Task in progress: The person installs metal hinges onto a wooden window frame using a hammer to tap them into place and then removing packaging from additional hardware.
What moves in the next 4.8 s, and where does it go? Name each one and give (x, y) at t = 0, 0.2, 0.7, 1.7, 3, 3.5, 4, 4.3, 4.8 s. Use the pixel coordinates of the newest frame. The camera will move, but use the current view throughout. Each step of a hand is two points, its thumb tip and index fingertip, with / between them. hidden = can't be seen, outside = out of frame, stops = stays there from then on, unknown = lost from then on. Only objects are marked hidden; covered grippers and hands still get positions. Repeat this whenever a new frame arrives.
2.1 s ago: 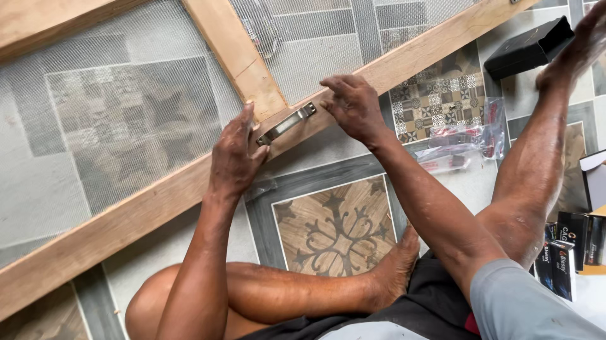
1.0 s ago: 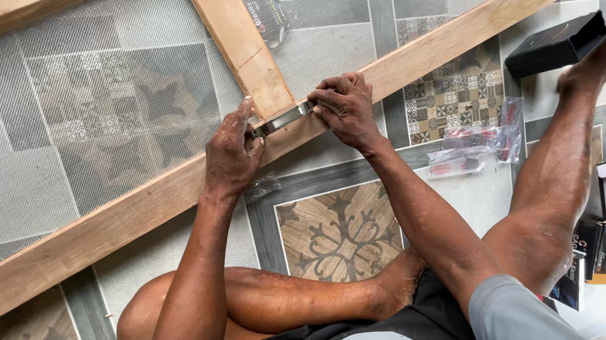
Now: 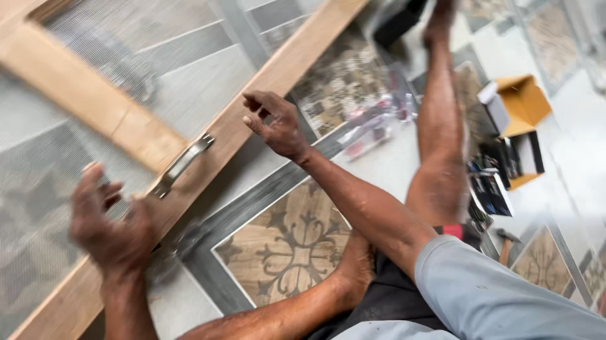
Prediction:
wooden-handled hammer: (505, 251) (505, 251) (505, 251) (505, 251) (508, 282) (261, 192) (251, 180) (250, 183) (251, 192)
left hand: (221, 153)/(204, 117) (237, 151)/(228, 119) (275, 174)/(275, 155) (348, 206)/(351, 181) (177, 144)/(171, 136) (176, 151)/(160, 132) (176, 149)/(142, 125) (174, 150)/(139, 125) (160, 158)/(124, 134)
right hand: (253, 120)/(252, 92) (355, 85)/(353, 74) (365, 103)/(361, 100) (369, 199)/(366, 192) (494, 284)/(500, 276) (334, 254)/(326, 227) (321, 250)/(311, 224) (317, 253)/(309, 225) (312, 263)/(309, 228)

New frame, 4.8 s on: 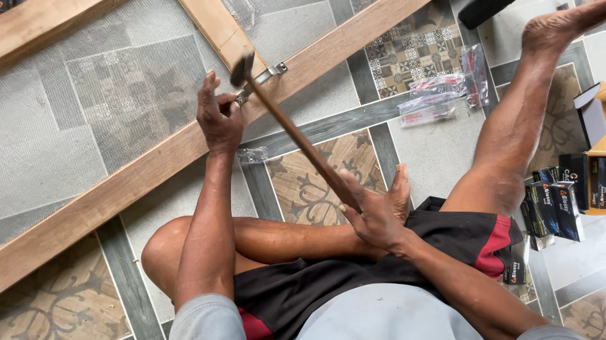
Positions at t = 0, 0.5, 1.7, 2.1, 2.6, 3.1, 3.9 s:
metal pull handle: (261, 79) (261, 79) (261, 79) (261, 79) (245, 91) (245, 95) (235, 104)
wooden-handled hammer: (297, 138) (282, 142) (295, 148) (307, 173) (339, 218) stops
left hand: (230, 103)/(209, 74) (204, 111)/(174, 79) (201, 110)/(178, 77) (210, 110)/(195, 82) (235, 110)/(221, 83) (226, 111)/(217, 79) (211, 123)/(186, 85)
right hand: (341, 209)/(343, 172) (336, 207)/(331, 174) (336, 195)/(330, 164) (363, 226)/(354, 186) (361, 189)/(357, 172) (271, 88)/(263, 75) (260, 92)/(253, 83)

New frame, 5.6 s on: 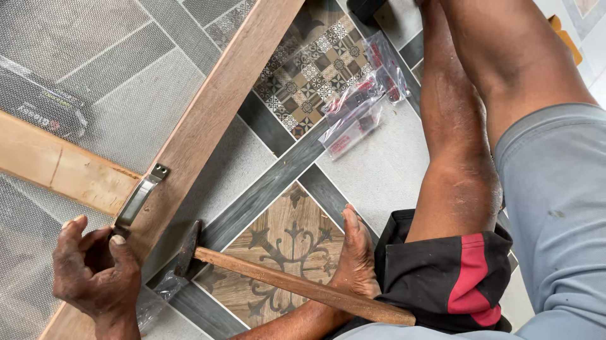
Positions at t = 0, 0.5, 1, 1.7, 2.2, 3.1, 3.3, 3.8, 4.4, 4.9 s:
metal pull handle: (140, 198) (136, 201) (132, 199) (129, 231) stops
wooden-handled hammer: (292, 282) (292, 282) (292, 282) (292, 282) (292, 282) (298, 258) (296, 254) (288, 182) (264, 195) (267, 193)
left hand: (111, 237)/(82, 224) (111, 234)/(83, 227) (110, 236)/(86, 229) (215, 236)/(194, 224) (308, 241)/(302, 221) (152, 158)/(140, 139) (149, 156)/(138, 140) (142, 157)/(117, 135) (138, 152)/(92, 127) (130, 151)/(81, 125)

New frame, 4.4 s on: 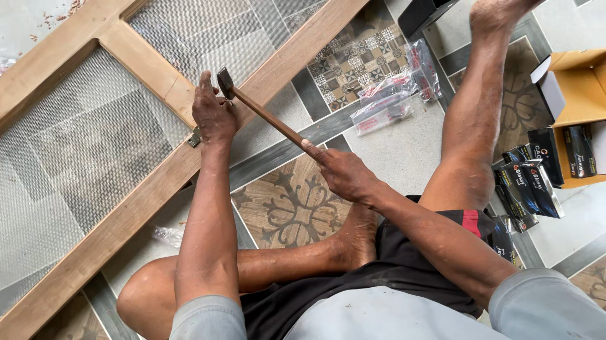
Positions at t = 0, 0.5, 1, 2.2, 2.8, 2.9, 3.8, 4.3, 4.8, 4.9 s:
metal pull handle: (196, 136) (196, 136) (196, 136) (204, 110) (223, 105) (223, 106) (222, 105) (221, 101) stops
wooden-handled hammer: (295, 139) (298, 139) (301, 144) (301, 136) (286, 131) (279, 126) (285, 145) (280, 139) (277, 131) (276, 130)
left hand: (223, 102)/(205, 72) (218, 100)/(198, 72) (219, 105)/(197, 65) (204, 123)/(172, 91) (250, 121)/(203, 87) (249, 124)/(202, 89) (227, 104)/(195, 81) (224, 107)/(192, 87) (222, 101)/(190, 84) (223, 101)/(190, 84)
right hand: (320, 167)/(303, 139) (320, 173)/(307, 139) (321, 177)/(310, 145) (326, 172)/(316, 141) (317, 159)/(307, 136) (305, 165)/(288, 130) (296, 173)/(287, 143) (296, 173)/(283, 137) (302, 172)/(294, 140) (301, 170)/(294, 141)

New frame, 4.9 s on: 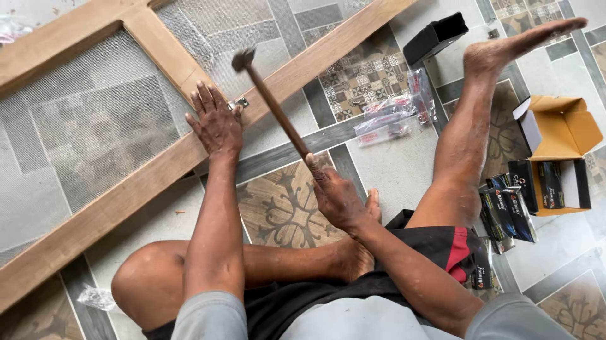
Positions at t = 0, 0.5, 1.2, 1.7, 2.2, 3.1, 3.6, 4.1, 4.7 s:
metal pull handle: (237, 105) (218, 137) stops
wooden-handled hammer: (296, 142) (361, 226) (366, 229) (366, 229) (366, 229) (354, 223) (260, 189) (248, 188) (258, 186)
left hand: (238, 106)/(208, 85) (193, 167)/(162, 140) (209, 151)/(194, 125) (300, 168)/(296, 146) (303, 175)/(298, 148) (198, 152)/(180, 134) (204, 153)/(160, 131) (197, 150)/(149, 131) (178, 166)/(138, 136)
right hand: (313, 183)/(314, 154) (377, 256)/(370, 216) (381, 118)/(380, 113) (310, 167)/(311, 161) (302, 172)/(302, 160) (345, 232)/(341, 200) (290, 218)/(268, 186) (281, 210)/(254, 180) (280, 203)/(260, 175)

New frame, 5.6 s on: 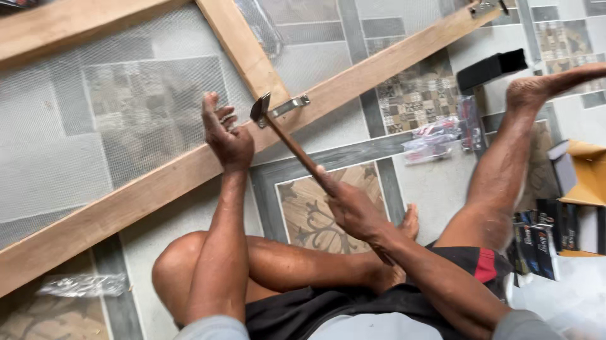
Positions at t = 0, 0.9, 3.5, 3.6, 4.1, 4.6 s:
wooden-handled hammer: (316, 174) (316, 169) (376, 234) stops
left hand: (234, 122)/(209, 83) (230, 117)/(205, 82) (239, 113)/(231, 83) (239, 114)/(233, 84) (232, 117)/(225, 90) (373, 165)/(385, 139)
right hand: (325, 196)/(316, 156) (330, 197)/(322, 162) (497, 77)/(493, 77) (436, 108)/(432, 109) (422, 120)/(420, 119) (379, 170)/(375, 167)

